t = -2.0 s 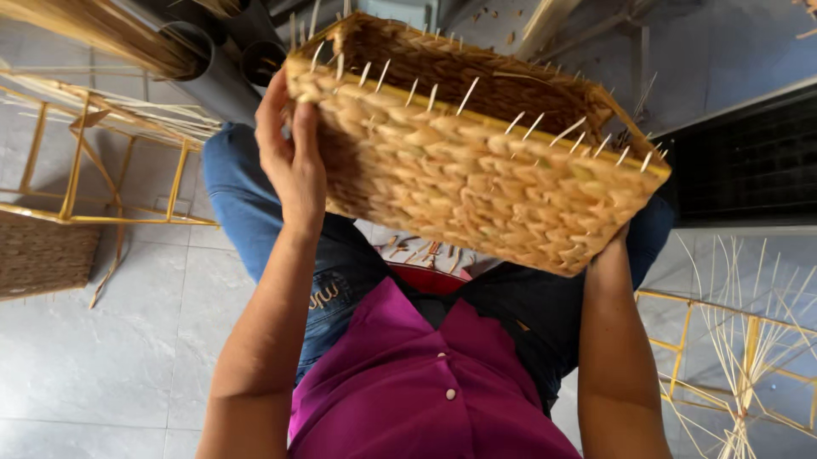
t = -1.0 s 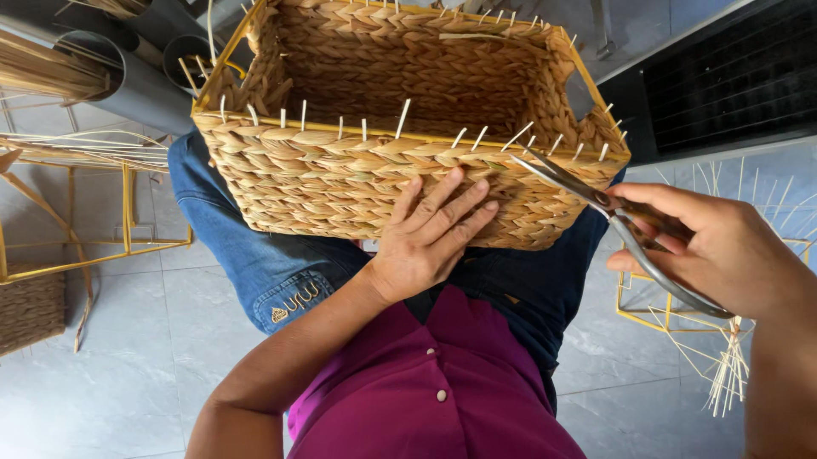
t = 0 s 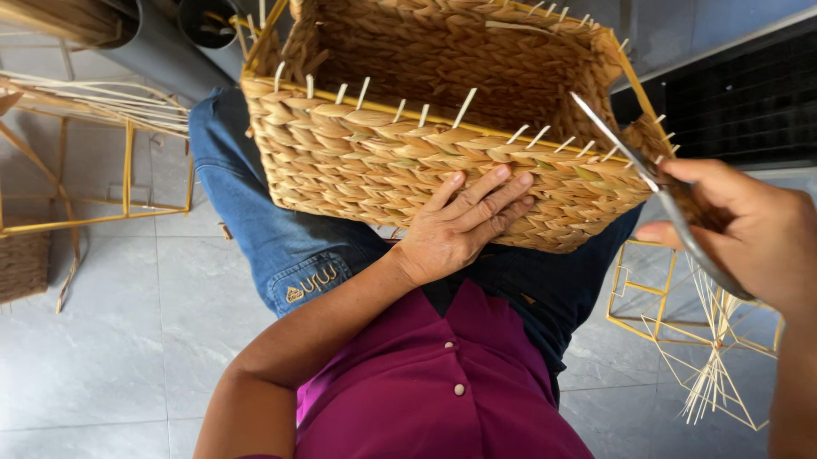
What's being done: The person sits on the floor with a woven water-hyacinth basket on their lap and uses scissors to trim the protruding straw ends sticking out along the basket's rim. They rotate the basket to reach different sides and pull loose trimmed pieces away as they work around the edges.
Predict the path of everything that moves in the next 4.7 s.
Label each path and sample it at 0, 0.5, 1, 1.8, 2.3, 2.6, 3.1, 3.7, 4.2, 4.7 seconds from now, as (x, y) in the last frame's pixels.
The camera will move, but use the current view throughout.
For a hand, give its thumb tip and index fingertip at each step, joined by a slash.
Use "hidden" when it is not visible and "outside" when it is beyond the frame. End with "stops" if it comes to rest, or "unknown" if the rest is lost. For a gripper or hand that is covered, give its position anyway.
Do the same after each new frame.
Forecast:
woven water-hyacinth basket: (449, 125) (447, 122) (446, 121) (436, 120) (437, 119) (431, 119) (429, 121) (421, 120) (417, 127) (416, 127)
metal scissors: (656, 179) (622, 166) (604, 157) (562, 138) (557, 138) (577, 115) (504, 113) (511, 90) (458, 91) (459, 77)
left hand: (498, 218)/(530, 193) (498, 222)/(529, 195) (505, 222)/(529, 195) (457, 193)/(474, 152) (463, 196)/(476, 152) (436, 199)/(452, 162) (412, 177)/(420, 135) (380, 168)/(377, 128) (378, 158)/(372, 115) (374, 158)/(370, 114)
right hand: (643, 239)/(657, 169) (617, 236)/(626, 149) (608, 216)/(613, 147) (560, 205)/(572, 129) (563, 189)/(565, 125) (573, 192)/(575, 102) (508, 182)/(508, 100) (515, 165)/(511, 80) (467, 155)/(457, 77) (467, 149)/(460, 73)

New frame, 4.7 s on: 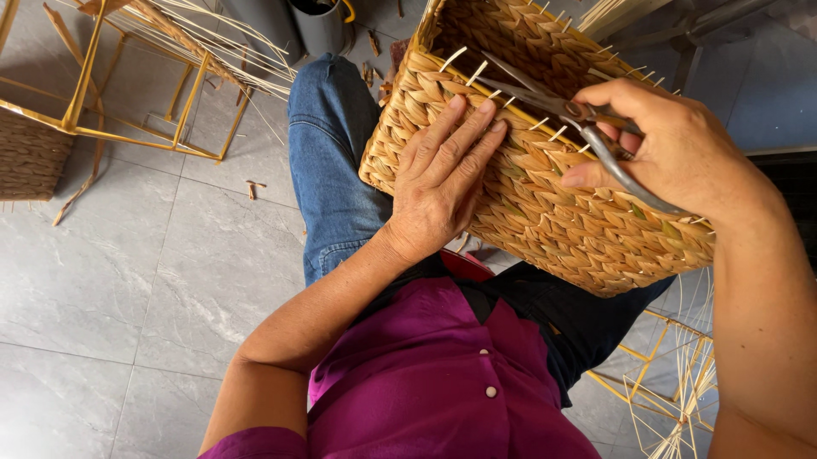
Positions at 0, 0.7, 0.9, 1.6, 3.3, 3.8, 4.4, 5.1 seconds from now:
woven water-hyacinth basket: (534, 147) (527, 145) (528, 149) (577, 130) (574, 136) (605, 122) (611, 122) (618, 104)
metal scissors: (578, 113) (531, 95) (578, 74) (707, 104) (687, 139) (620, 156) (525, 119) (589, 174)
left hand: (476, 164)/(501, 124) (480, 166)/(500, 124) (435, 154)/(456, 109) (413, 37)/(407, 22) (427, 66)/(412, 9) (422, 74)/outside (482, 62)/outside (482, 57)/outside
right hand: (564, 179)/(578, 110) (521, 145)/(537, 87) (567, 132)/(591, 79) (665, 136)/(724, 105) (686, 116)/(695, 114) (618, 155)/(660, 125) (556, 145)/(566, 79) (570, 179)/(632, 139)

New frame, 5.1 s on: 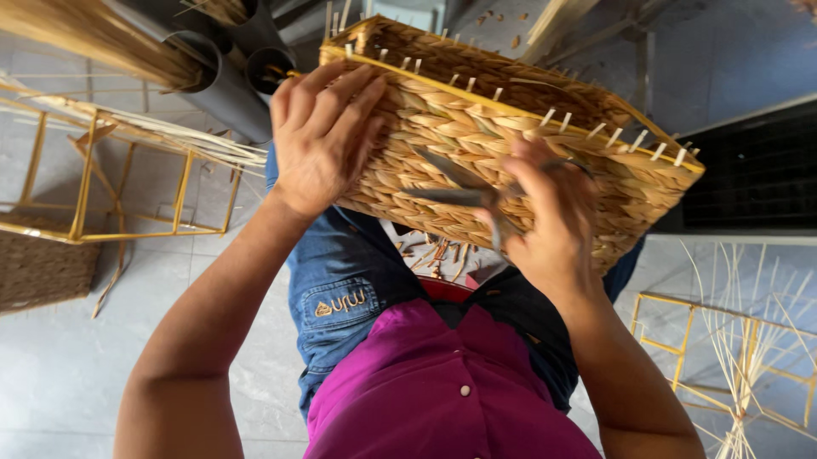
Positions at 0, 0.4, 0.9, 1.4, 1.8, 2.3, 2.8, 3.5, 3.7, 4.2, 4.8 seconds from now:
woven water-hyacinth basket: (498, 138) (498, 146) (494, 140) (496, 148) (491, 143) (493, 144) (481, 157) (527, 159) (523, 165) (531, 137) (460, 106)
metal scissors: (494, 199) (570, 215) (570, 183) (618, 227) (593, 208) (625, 213) (699, 230) (797, 314) (793, 325) (796, 281) (616, 267)
left hand: (379, 122)/(379, 78) (528, 175)/(544, 115) (525, 169)/(537, 123) (539, 176)/(551, 119) (539, 173)/(549, 120) (551, 174)/(551, 127) (321, 44)/(336, 61) (286, 220)/(296, 167) (286, 226)/(294, 175) (321, 220)/(326, 168) (514, 252)/(485, 164)
right hand: (484, 204)/(516, 164) (575, 206)/(597, 177) (540, 200)/(597, 152) (599, 220)/(646, 192) (590, 215)/(628, 171) (587, 209)/(647, 179) (683, 230)/(662, 210) (770, 308)/(790, 256) (773, 328)/(793, 268) outside/(803, 238) (560, 266)/(608, 228)

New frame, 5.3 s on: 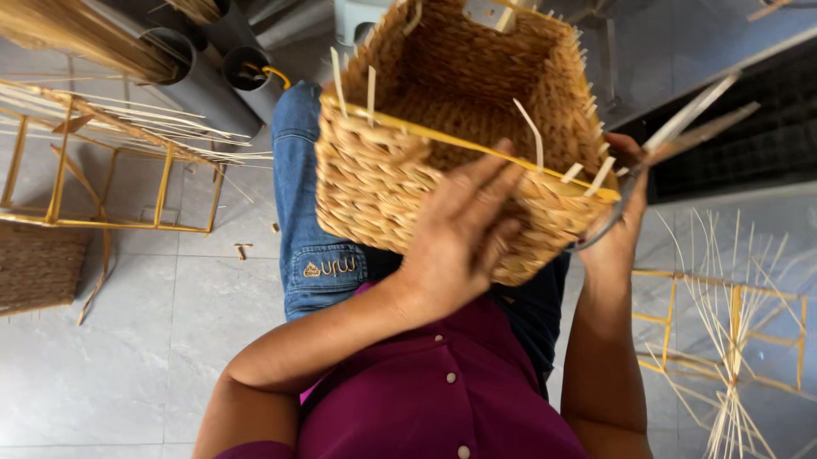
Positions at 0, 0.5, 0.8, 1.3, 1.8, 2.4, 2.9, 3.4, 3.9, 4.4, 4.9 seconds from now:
metal scissors: (645, 162) (675, 223) (671, 231) (655, 208) (661, 219) (644, 210) (661, 259) (641, 252) (636, 246) (630, 236) (623, 237)
left hand: (512, 228)/(519, 160) (531, 171)/(510, 132) (580, 160)/(568, 152) (587, 161)/(587, 153) (588, 159)/(586, 157) (590, 165)/(587, 160) (551, 153)/(555, 136) (539, 184)/(549, 163) (540, 196)/(551, 178) (542, 189)/(550, 172) (568, 135)/(568, 115)
right hand: (612, 162)/(615, 137) (640, 276)/(670, 213) (653, 294)/(665, 218) (640, 274)/(650, 199) (644, 268)/(655, 209) (622, 263)/(646, 204) (632, 294)/(665, 243) (616, 296)/(653, 242) (622, 285)/(662, 240) (614, 261)/(657, 229) (638, 258)/(648, 231)

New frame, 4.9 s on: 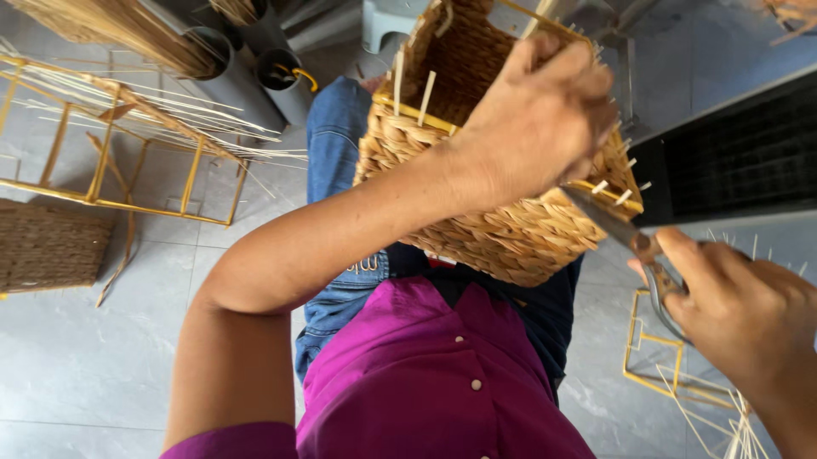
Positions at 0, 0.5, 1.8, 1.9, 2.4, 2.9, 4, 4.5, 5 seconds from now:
woven water-hyacinth basket: (495, 143) (499, 142) (504, 140) (505, 140) (525, 160) (522, 156) (534, 153) (537, 153) (542, 161)
metal scissors: (642, 245) (633, 296) (562, 292) (594, 312) (642, 277) (649, 274) (607, 257) (584, 289) (569, 288)
left hand: (596, 143)/(597, 123) (577, 165)/(580, 154) (568, 218)/(562, 202) (549, 203)/(533, 188) (579, 101)/(558, 81) (565, 234)/(568, 208) (587, 163)/(583, 153) (494, 248)/(490, 238) (503, 254)/(499, 244)
right hand: (657, 266)/(667, 240) (623, 269)/(649, 253) (575, 270)/(580, 257) (578, 280)/(607, 267) (591, 278)/(632, 251) (600, 293)/(659, 256) (588, 281)/(623, 242) (579, 321)/(600, 271) (592, 316)/(583, 272)

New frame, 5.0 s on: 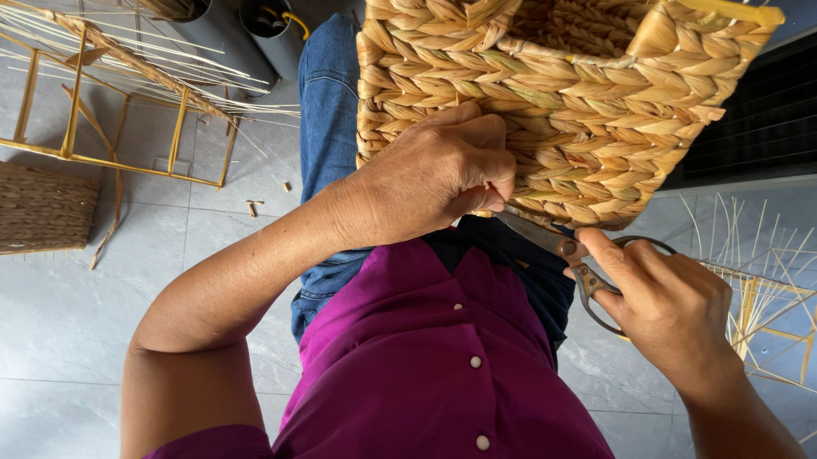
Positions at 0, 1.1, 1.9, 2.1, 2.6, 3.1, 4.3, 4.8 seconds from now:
woven water-hyacinth basket: (549, 99) (554, 79) (533, 74) (542, 47) (530, 51) (518, 44) (538, 76) (538, 75)
metal scissors: (571, 249) (565, 212) (646, 133) (637, 112) (637, 133) (639, 132) (652, 146) (674, 163)
left hand: (501, 208)/(496, 197) (456, 175)/(455, 151) (365, 82)/(351, 21) (459, 86)/(450, 30) (472, 53)/(461, 22) (450, 21)/outside (509, 66)/(494, 37) (506, 61)/(506, 41)
right hand: (594, 278)/(588, 231) (569, 245)/(580, 191) (622, 181)/(660, 114) (622, 155)/(656, 91) (614, 184)/(648, 97) (621, 180)/(645, 91) (632, 196)/(654, 103) (661, 221)/(675, 127)

